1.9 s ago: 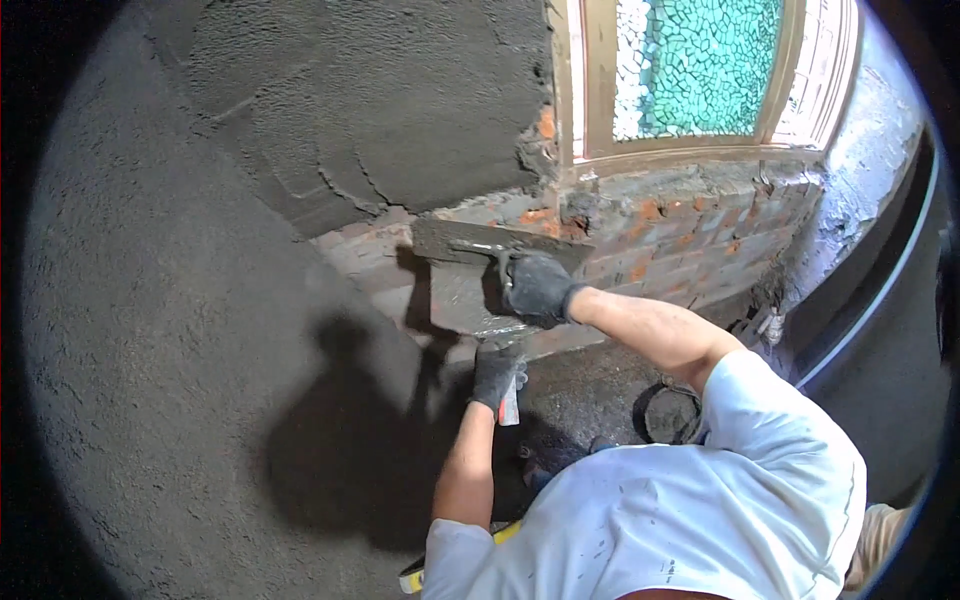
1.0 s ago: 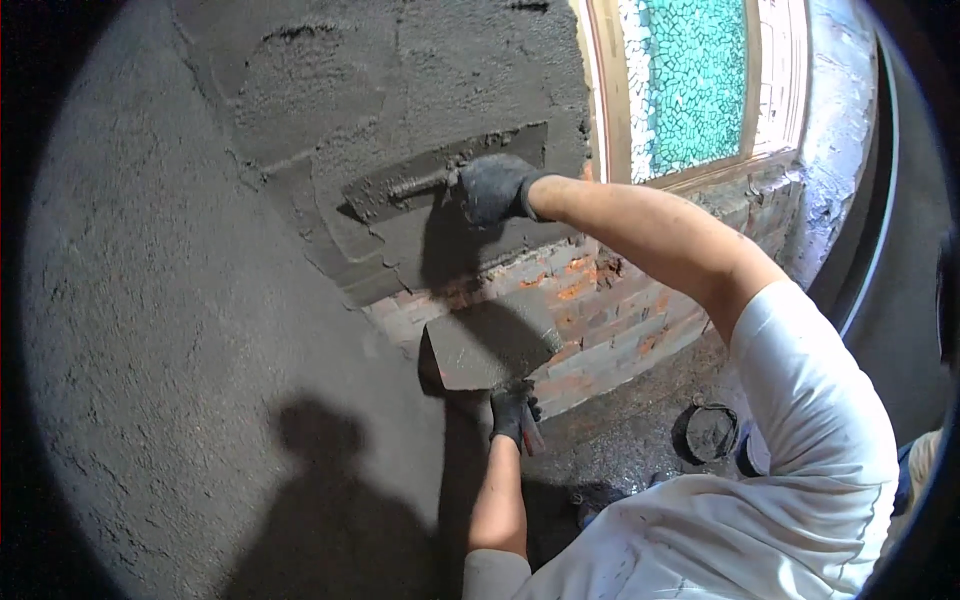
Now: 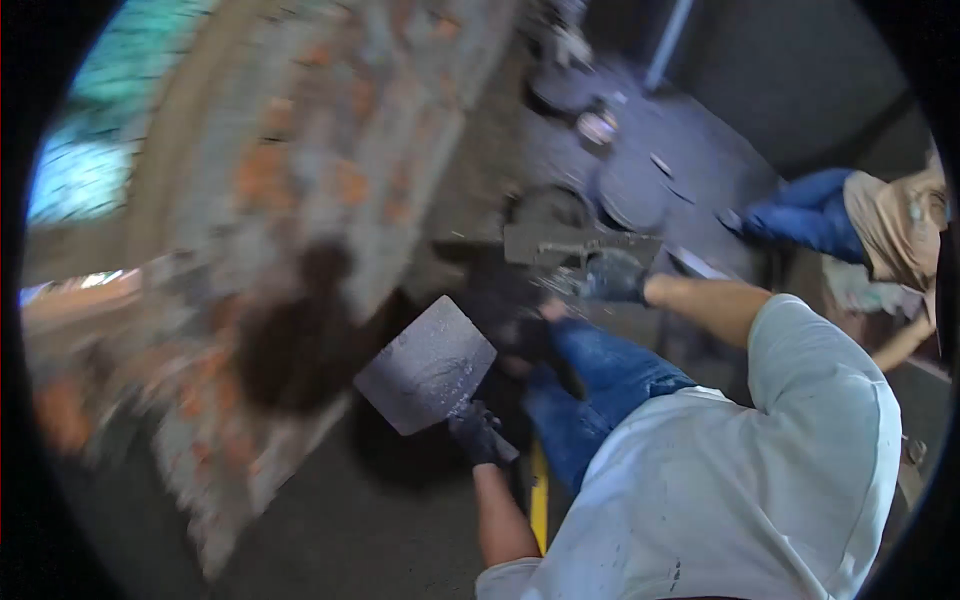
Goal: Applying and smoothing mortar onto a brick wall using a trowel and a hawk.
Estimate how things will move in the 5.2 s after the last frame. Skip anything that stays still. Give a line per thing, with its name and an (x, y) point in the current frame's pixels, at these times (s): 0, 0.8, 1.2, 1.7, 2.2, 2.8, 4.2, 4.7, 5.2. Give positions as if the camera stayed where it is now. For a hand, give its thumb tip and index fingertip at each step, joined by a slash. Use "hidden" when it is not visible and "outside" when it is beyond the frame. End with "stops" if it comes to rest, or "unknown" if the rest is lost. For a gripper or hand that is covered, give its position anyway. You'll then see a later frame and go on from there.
long steel plastering trowel: (582, 247) (567, 227) (576, 250) (559, 236) (570, 270) (552, 175) hidden hidden hidden
square mortar hawk with red handle: (426, 364) (546, 313) (560, 304) (552, 299) (525, 310) (393, 353) (229, 510) (220, 436) (237, 394)
left hand: (479, 404)/(473, 405) (548, 346)/(547, 348) (545, 353)/(542, 349) (540, 336)/(538, 334) (520, 361)/(518, 359) (485, 416)/(473, 406) (369, 512)/(353, 499) (335, 436)/(327, 423) (337, 397)/(343, 375)
right hand: (588, 289)/(596, 289) (559, 242)/(557, 237) (579, 273)/(578, 267) (548, 262)/(549, 261) (577, 298)/(590, 291) (607, 244)/(587, 205) unknown

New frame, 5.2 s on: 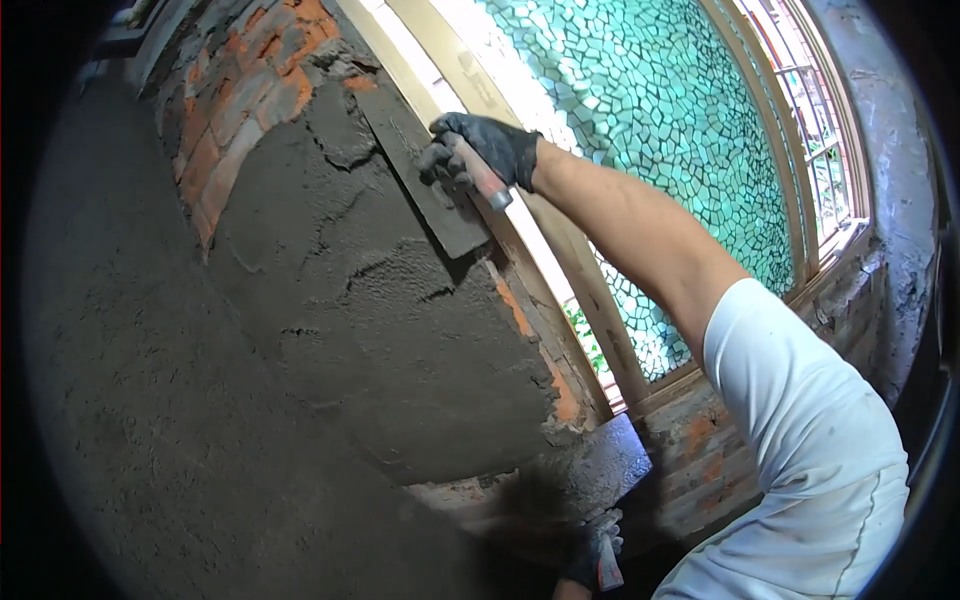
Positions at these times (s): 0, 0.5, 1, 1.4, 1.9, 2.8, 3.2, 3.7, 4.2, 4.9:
long steel plastering trowel: (425, 168) (431, 218) (344, 265) (479, 461) (469, 523) (563, 562) (563, 552) (557, 449) (397, 116) (374, 162)
square mortar hawk with red handle: (582, 472) (582, 469) (550, 505) (497, 522) (475, 527) (445, 514) (461, 501) (473, 519) (463, 511) (490, 505)
left hand: (611, 515)/(619, 513) (604, 514)/(608, 513) (569, 543)/(573, 546) (522, 554)/(527, 558) (535, 571)/(536, 577) (482, 558)/(481, 551) (488, 564)/(488, 556) (486, 564)/(494, 562) (492, 562)/(494, 562) (518, 558)/(515, 562)
right hand: (442, 143)/(428, 147) (449, 230)/(453, 226) (335, 276)/(347, 275) (506, 505)/(528, 493) (496, 554)/(492, 536) outside/(577, 579) (593, 595)/(577, 575) (538, 505)/(525, 477) (439, 145)/(440, 145) (407, 165)/(401, 157)

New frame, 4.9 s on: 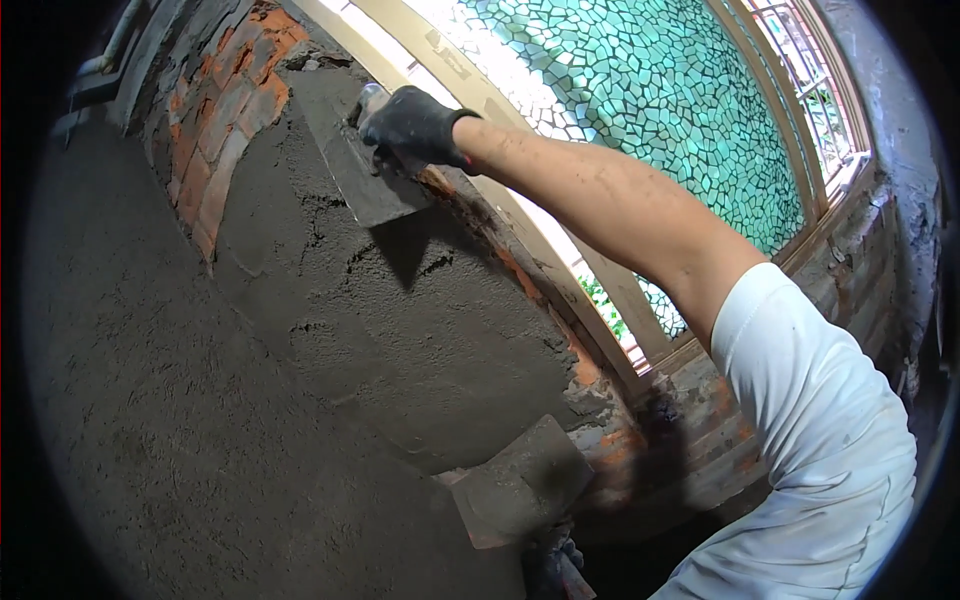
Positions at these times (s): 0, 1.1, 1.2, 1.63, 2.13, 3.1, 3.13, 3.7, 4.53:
long steel plastering trowel: (357, 145) (531, 389) (560, 429) (582, 494) (612, 347) (572, 367) (564, 367) (580, 361) (673, 456)
square mortar hawk with red handle: (521, 483) (556, 468) (558, 478) (547, 480) (611, 486) (637, 475) (635, 471) (633, 458) (590, 469)
left hand: (554, 536)/(551, 541) (575, 507)/(583, 512) (587, 509)/(589, 512) (619, 526)/(617, 527) (650, 521)/(649, 522) (673, 514)/(669, 516) (672, 507)/(668, 509) (667, 491)/(663, 496) (642, 500)/(641, 507)
right hand: (390, 144)/(383, 138) (579, 417)/(572, 390) (600, 445)/(599, 423) (656, 502)/(651, 486) (617, 446)/(625, 426) (600, 412)/(608, 413) (597, 403)/(605, 404) (605, 385)/(608, 378) (707, 474)/(705, 459)

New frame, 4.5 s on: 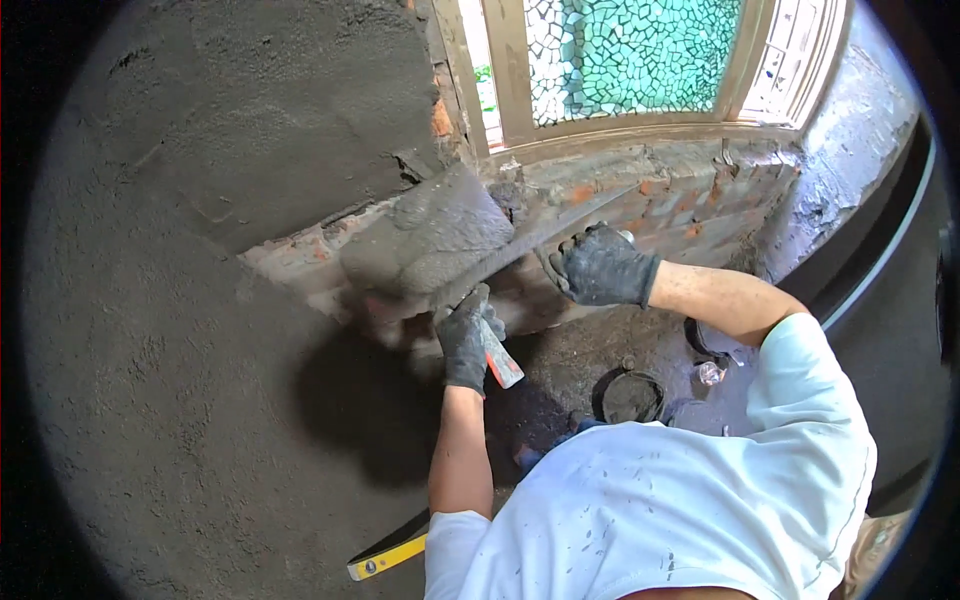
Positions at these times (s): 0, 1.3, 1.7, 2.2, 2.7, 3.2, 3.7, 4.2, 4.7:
long steel plastering trowel: (528, 244) (454, 150) (411, 82) outside (487, 150) outside (522, 197) (484, 69) (571, 88)
square mortar hawk with red handle: (427, 240) (496, 292) (482, 243) (477, 244) (477, 253) (477, 242) (477, 252) (475, 245) (472, 242)
left hand: (487, 290)/(484, 299) (536, 338)/(530, 342) (522, 294)/(513, 296) (521, 291)/(513, 294) (520, 293)/(514, 299) (521, 289)/(515, 294) (516, 292)/(508, 302) stops
right hand: (566, 276)/(564, 258) (486, 208)/(473, 188) (463, 139)/(440, 117) (431, 76)/(419, 61) (514, 187)/(516, 185) (500, 62)/(504, 53) (554, 223)/(549, 207) (531, 80)/(520, 77) (577, 104)/(583, 104)

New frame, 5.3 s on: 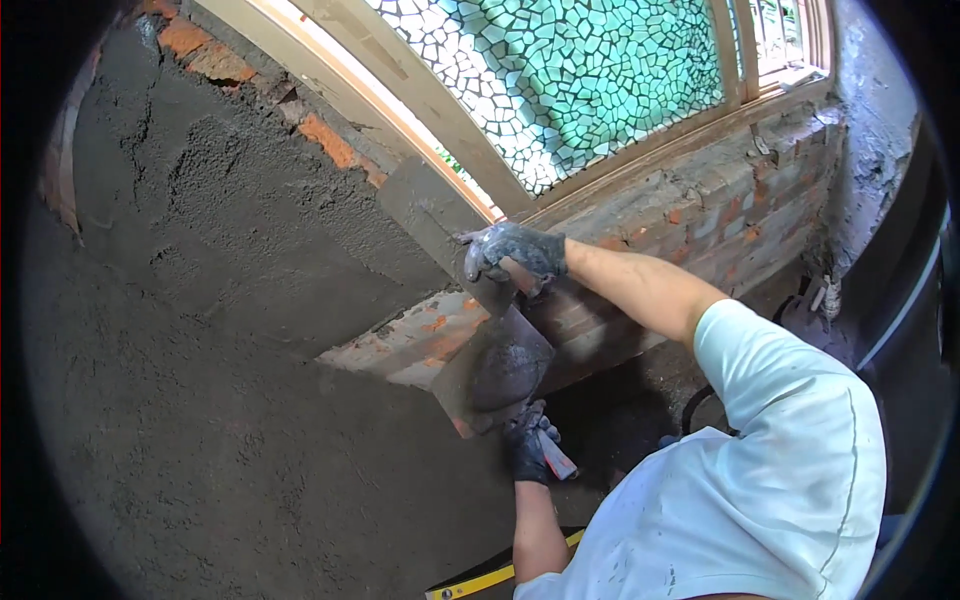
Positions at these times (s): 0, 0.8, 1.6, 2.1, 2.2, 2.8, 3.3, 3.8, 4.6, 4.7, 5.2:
long steel plastering trowel: (447, 232) (540, 308) (484, 364) (413, 370) (392, 361) (329, 319) (455, 393) (682, 465) (713, 421) (708, 429) (724, 423)
square mortar hawk with red handle: (494, 372) (481, 349) (394, 370) (427, 413) (423, 401) (415, 385) (453, 385) (586, 450) (667, 456) (659, 458) (674, 463)
left hand: (540, 405)/(537, 405) (528, 380)/(534, 383) (432, 424)/(435, 430) (448, 454)/(447, 455) (444, 439)/(443, 443) (438, 419)/(442, 416) (483, 427)/(484, 428) (570, 482)/(569, 483) (635, 466)/(642, 457) (634, 470)/(639, 464) (641, 481)/(641, 477)
right hand: (498, 280)/(486, 277) (587, 328)/(589, 316) (512, 375)/(507, 364) (427, 387)/(419, 372) (400, 385)/(399, 368) (349, 341)/(353, 334) (471, 424)/(475, 414) (663, 475)/(671, 476) (693, 433)/(697, 430) (692, 443)/(694, 439) (708, 436)/(712, 431)

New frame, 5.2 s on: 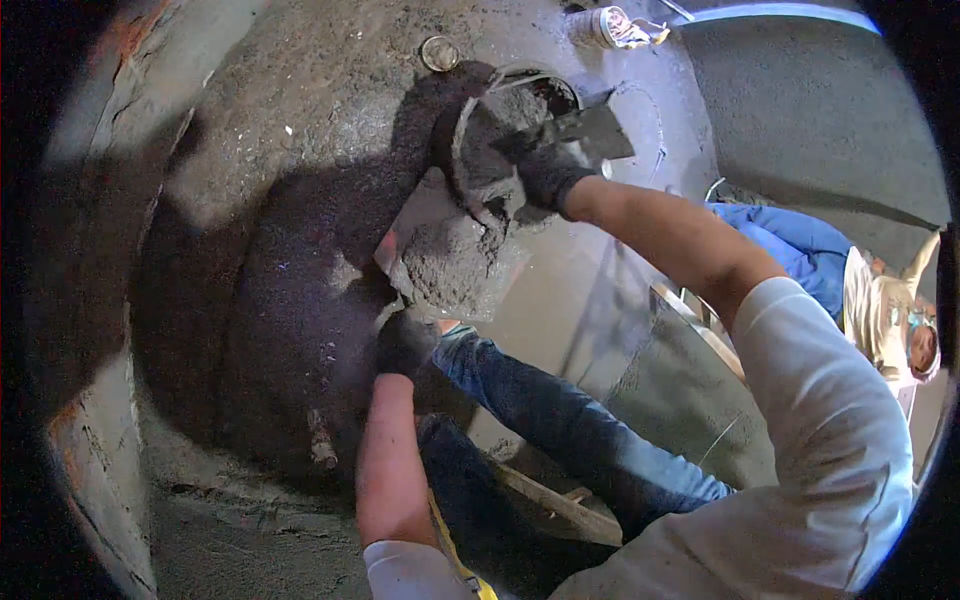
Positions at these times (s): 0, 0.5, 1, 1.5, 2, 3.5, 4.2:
long steel plastering trowel: (558, 142) (593, 265) hidden hidden hidden hidden hidden
square mortar hawk with red handle: (453, 252) (441, 276) (628, 520) hidden hidden hidden hidden
left hand: (434, 328)/(423, 319) (429, 349)/(423, 348) (621, 565)/(611, 561) unknown
right hand: (533, 182)/(529, 167) (591, 322)/(602, 308) unknown

